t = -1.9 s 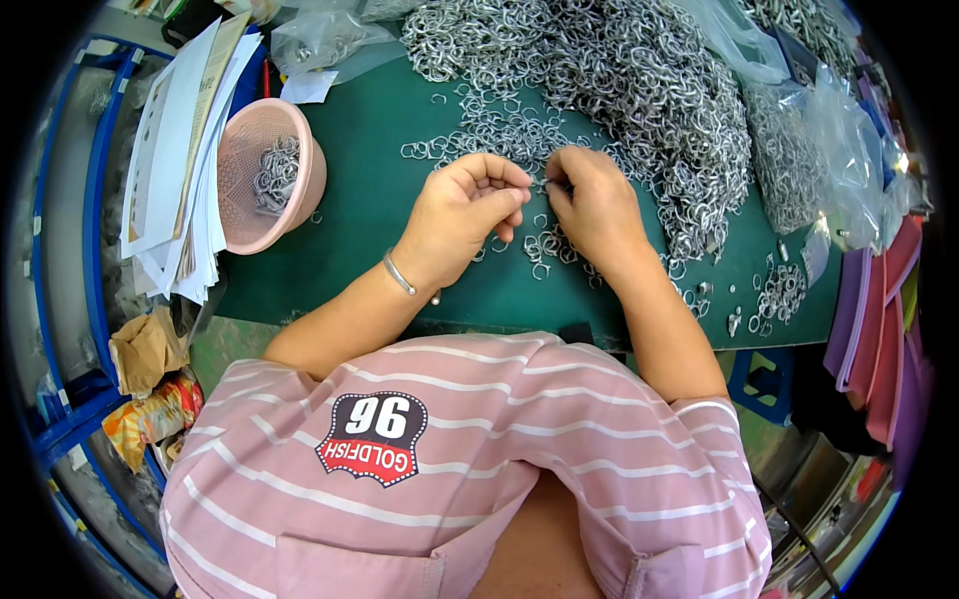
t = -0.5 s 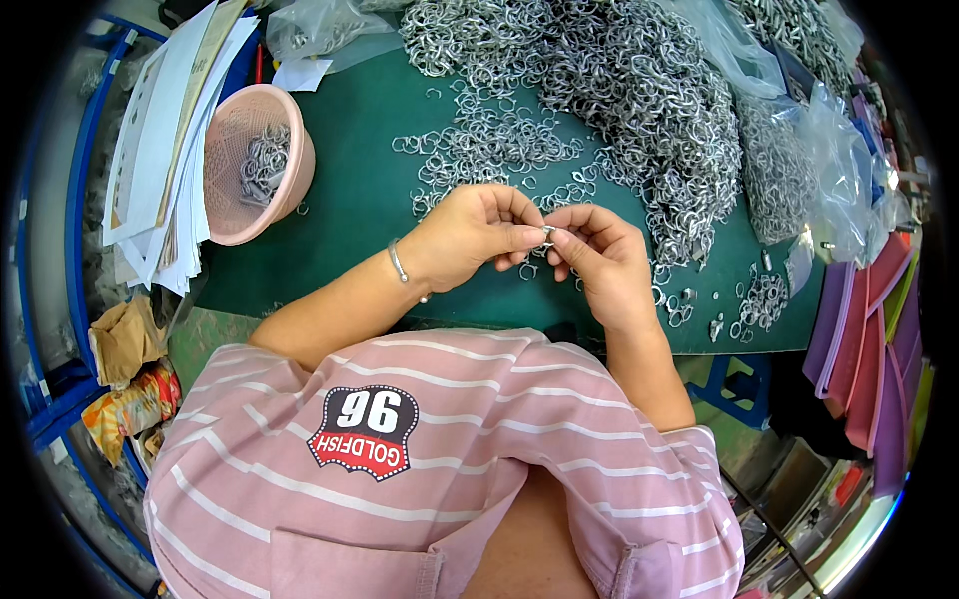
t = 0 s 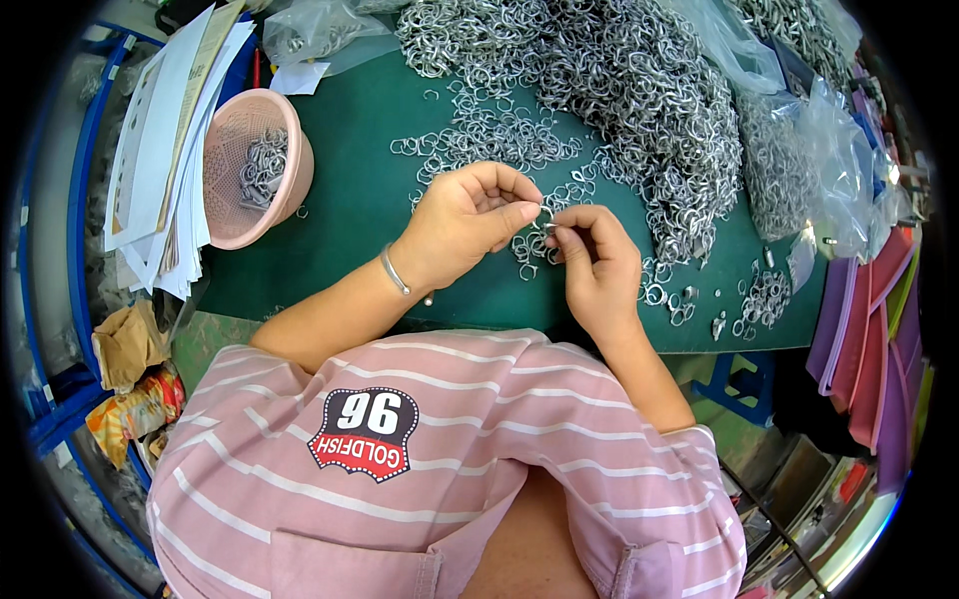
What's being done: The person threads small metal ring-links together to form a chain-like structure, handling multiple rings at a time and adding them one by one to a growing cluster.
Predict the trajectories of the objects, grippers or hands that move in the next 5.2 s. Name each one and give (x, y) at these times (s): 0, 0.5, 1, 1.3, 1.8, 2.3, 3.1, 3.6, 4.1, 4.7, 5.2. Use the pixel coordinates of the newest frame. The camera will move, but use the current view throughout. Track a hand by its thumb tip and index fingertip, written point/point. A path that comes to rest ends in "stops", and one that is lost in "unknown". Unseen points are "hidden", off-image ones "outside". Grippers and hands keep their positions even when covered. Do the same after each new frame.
bunch of metal rings: hidden hidden hidden hidden hidden hidden (503, 247) (445, 227) (369, 204) (380, 173) (386, 156)
small silver ring: (547, 225) (561, 229) (578, 239) (600, 257) (600, 275) hidden hidden hidden hidden hidden hidden
left hand: (535, 212)/(534, 199) (532, 219)/(530, 204) (537, 235)/(540, 224) (501, 215)/(501, 202) (329, 180)/(327, 158) (513, 252)/(519, 246) (539, 262)/(535, 249) (509, 244)/(516, 239) (415, 199)/(409, 195) (417, 152)/(407, 139) (414, 161)/(403, 157)
right hand: (567, 229)/(561, 222) (566, 227)/(566, 217) (580, 242)/(578, 230) (603, 262)/(604, 249) (602, 279)/(605, 264) (583, 264)/(579, 251) (564, 259)/(562, 252) (562, 233)/(565, 226) (546, 240)/(543, 230) (494, 198)/(494, 188) (447, 138)/(436, 118)

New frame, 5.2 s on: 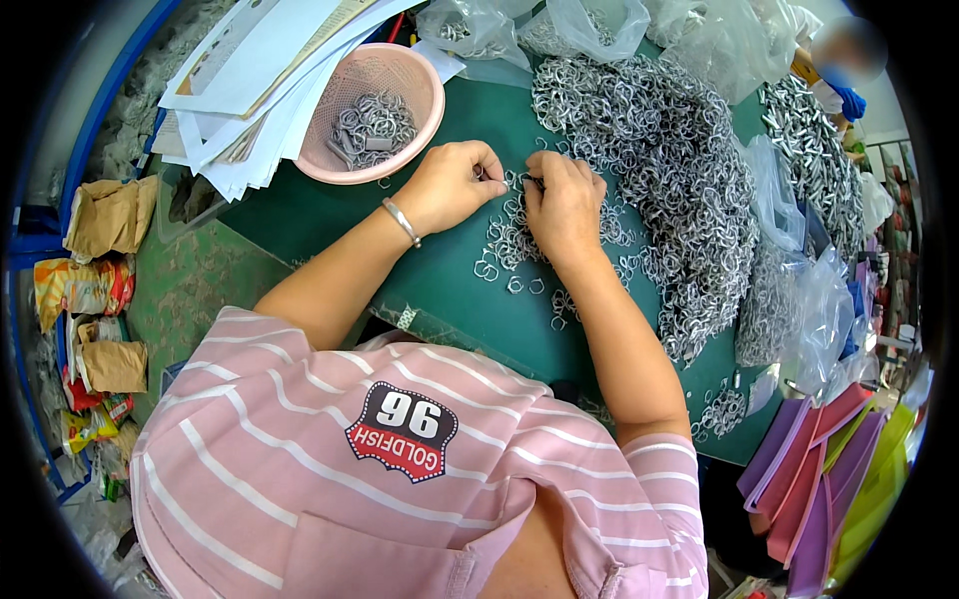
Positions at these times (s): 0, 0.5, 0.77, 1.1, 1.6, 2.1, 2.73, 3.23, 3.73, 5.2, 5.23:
bunch of metal rings: (479, 172) (488, 176) (496, 197) (519, 228) (519, 261) (502, 225) (515, 243) (526, 257) (518, 244) (512, 250) (510, 246)
small silver ring: (527, 177) (523, 185) (539, 210) (560, 248) (561, 262) hidden hidden hidden hidden hidden hidden
left hand: (502, 189)/(493, 181) (515, 192)/(507, 182) (531, 217)/(526, 203) (551, 250)/(547, 235) (554, 233)/(558, 252) (536, 245)/(531, 237) (532, 293)/(532, 281) (556, 279)/(556, 270) (543, 266)/(546, 263) (537, 270)/(535, 260) (536, 265)/(534, 256)
right hand: (534, 183)/(535, 163) (541, 189)/(538, 155) (547, 213)/(573, 176) (565, 264)/(592, 234) (571, 271)/(591, 252) (541, 292)/(545, 280) (581, 296)/(598, 276) (571, 302)/(580, 286) (565, 304)/(583, 289) (556, 287)/(558, 277) (558, 288)/(557, 277)

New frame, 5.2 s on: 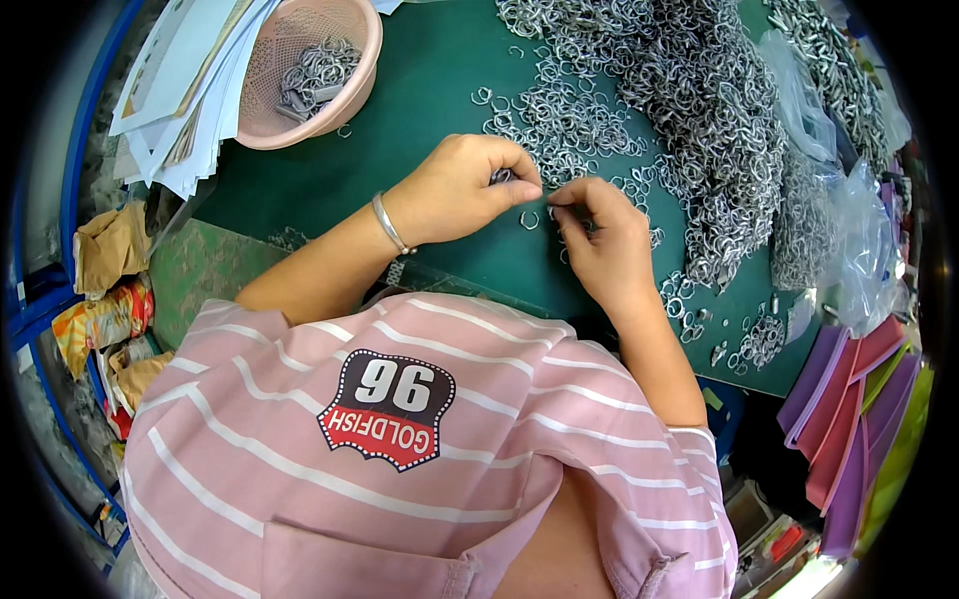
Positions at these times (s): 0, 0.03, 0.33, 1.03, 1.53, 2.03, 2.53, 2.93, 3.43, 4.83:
bunch of metal rings: (502, 177) (499, 172) (473, 155) (502, 200) (449, 147) (425, 150) (473, 167) (509, 181) (507, 186) (253, 70)
small silver ring: (529, 220) (529, 220) (536, 220) (554, 222) hidden hidden hidden hidden hidden hidden
small silver ring: hidden hidden hidden hidden hidden hidden hidden (543, 204) (551, 207) (600, 210)
left hand: (534, 196)/(531, 184) (533, 190)/(529, 180) (511, 174)/(507, 165) (542, 234)/(537, 217) (501, 157)/(492, 148) (455, 166)/(445, 151) (480, 206)/(473, 193) (534, 203)/(537, 175) (548, 222)/(539, 185) (315, 50)/(311, 44)
right hand: (562, 212)/(562, 200) (565, 213)/(560, 201) (547, 227)/(539, 216) (555, 231)/(597, 187) (558, 215)/(578, 185) (501, 215)/(489, 190) (547, 217)/(541, 206) (556, 211)/(556, 197) (560, 211)/(571, 195) (602, 215)/(620, 197)

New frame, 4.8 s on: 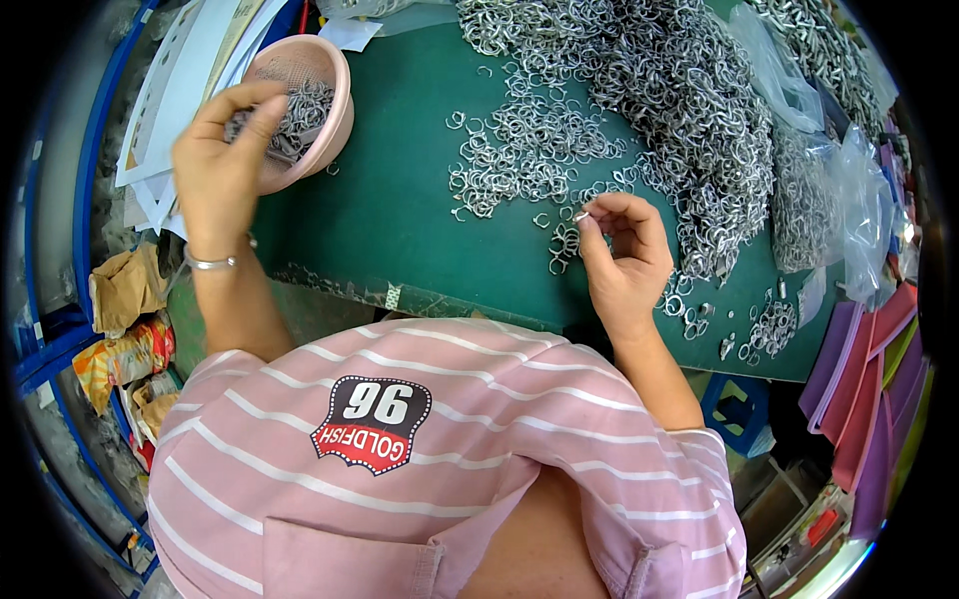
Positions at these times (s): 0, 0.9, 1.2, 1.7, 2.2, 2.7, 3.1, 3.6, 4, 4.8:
bunch of metal rings: (237, 126) (495, 212) (501, 187) (537, 235) (537, 223) (536, 219) (386, 162) (204, 119) (487, 177) hidden
small silver ring: hidden hidden (572, 240) (597, 230) (588, 235) (588, 229) (615, 227) hidden hidden hidden
left hand: (289, 101)/(286, 95) (534, 185)/(529, 184) (543, 194)/(538, 192) (564, 253)/(565, 236) (574, 238)/(569, 236) (577, 232)/(569, 226) (571, 214)/(565, 217) (253, 92)/(244, 102) (526, 206)/(519, 191) (258, 103)/(254, 102)
right hand: (584, 222)/(599, 201) (605, 260)/(614, 255) (584, 244)/(589, 231) (601, 239)/(614, 223) (585, 246)/(597, 218) (597, 239)/(601, 221) (623, 233)/(624, 227) (574, 238)/(570, 226) (587, 235)/(596, 221) (580, 246)/(579, 239)

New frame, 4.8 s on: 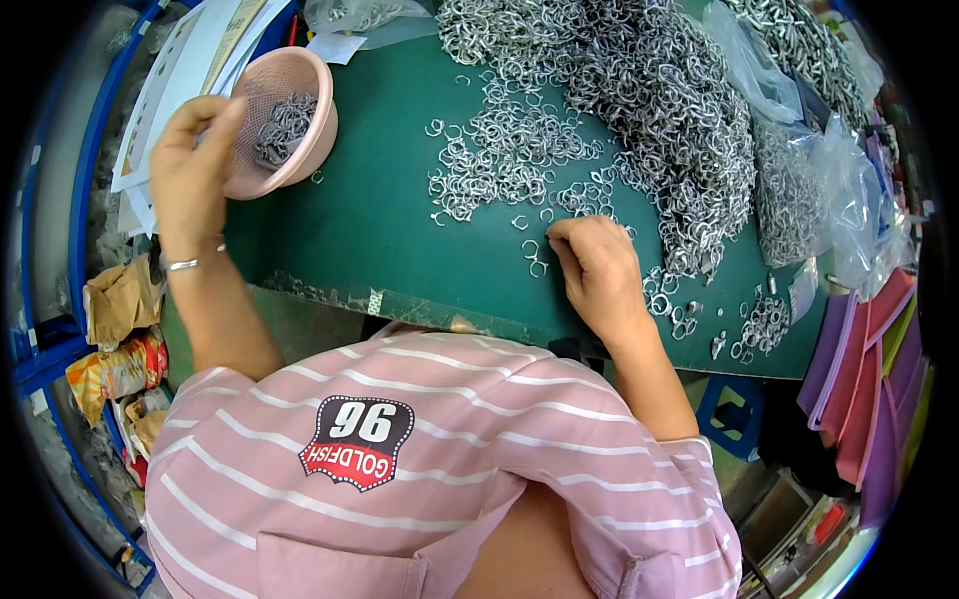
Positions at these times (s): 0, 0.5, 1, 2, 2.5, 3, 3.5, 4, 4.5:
bunch of metal rings: hidden hidden (487, 190) (509, 205) (503, 202) (489, 219) (505, 198) (506, 208) (505, 206)
left hand: (247, 111)/(243, 110) (529, 208)/(523, 222) (523, 200)/(522, 190) (544, 217)/(541, 206) (535, 213)/(539, 207) (519, 198)/(533, 198) (539, 206)/(545, 202) (546, 230)/(542, 216) (540, 224)/(538, 211)
right hand: (560, 247)/(558, 240) (541, 229)/(541, 228) (528, 256)/(527, 241) (560, 222)/(580, 170) (605, 260)/(601, 244) (572, 261)/(576, 251) (576, 251)/(578, 236) (562, 246)/(567, 232) (545, 282)/(555, 269)

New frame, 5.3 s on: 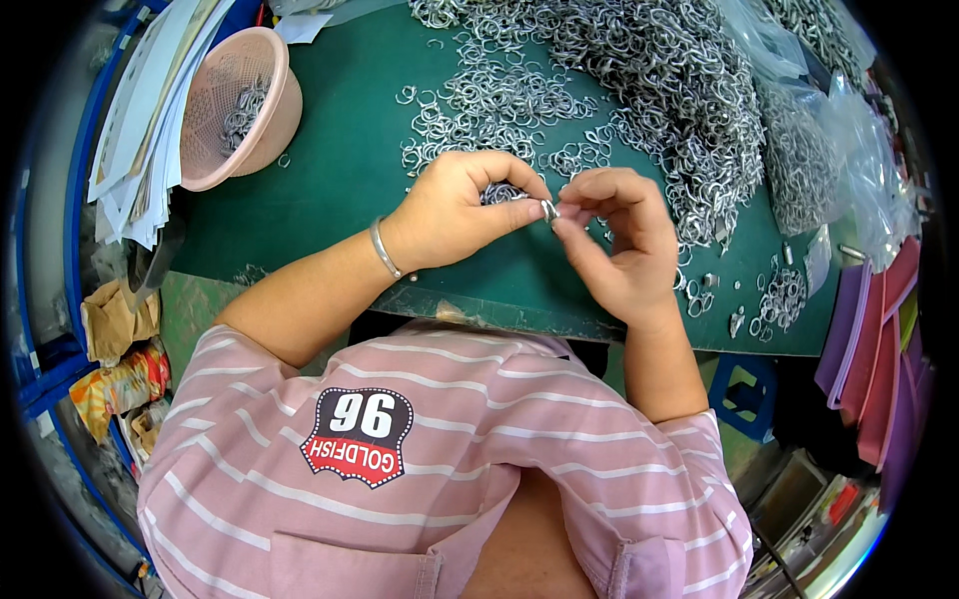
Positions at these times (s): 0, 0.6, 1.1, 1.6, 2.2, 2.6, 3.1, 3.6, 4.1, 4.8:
bunch of metal rings: (502, 193) (504, 175) (520, 157) (521, 164) (521, 158) (505, 165) (519, 170) (499, 138) (504, 147) (510, 130)
small silver ring: (548, 211) (538, 179) (552, 162) (557, 177) hidden hidden hidden hidden hidden hidden
left hand: (536, 210)/(541, 193) (534, 185)/(542, 174) (546, 169)/(552, 153) (548, 180)/(555, 164) (548, 168)/(557, 155) (520, 148)/(542, 142) (565, 191)/(561, 183) (545, 149)/(545, 138) (546, 160)/(549, 145) (521, 139)/(534, 124)
right hand: (568, 214)/(587, 186) (586, 216)/(588, 199) (578, 201)/(578, 178) (587, 195)/(584, 180) (601, 180)/(613, 168) (585, 193)/(592, 177) (588, 196)/(607, 170) (592, 193)/(594, 187) (571, 184)/(583, 172) (579, 171)/(590, 157)

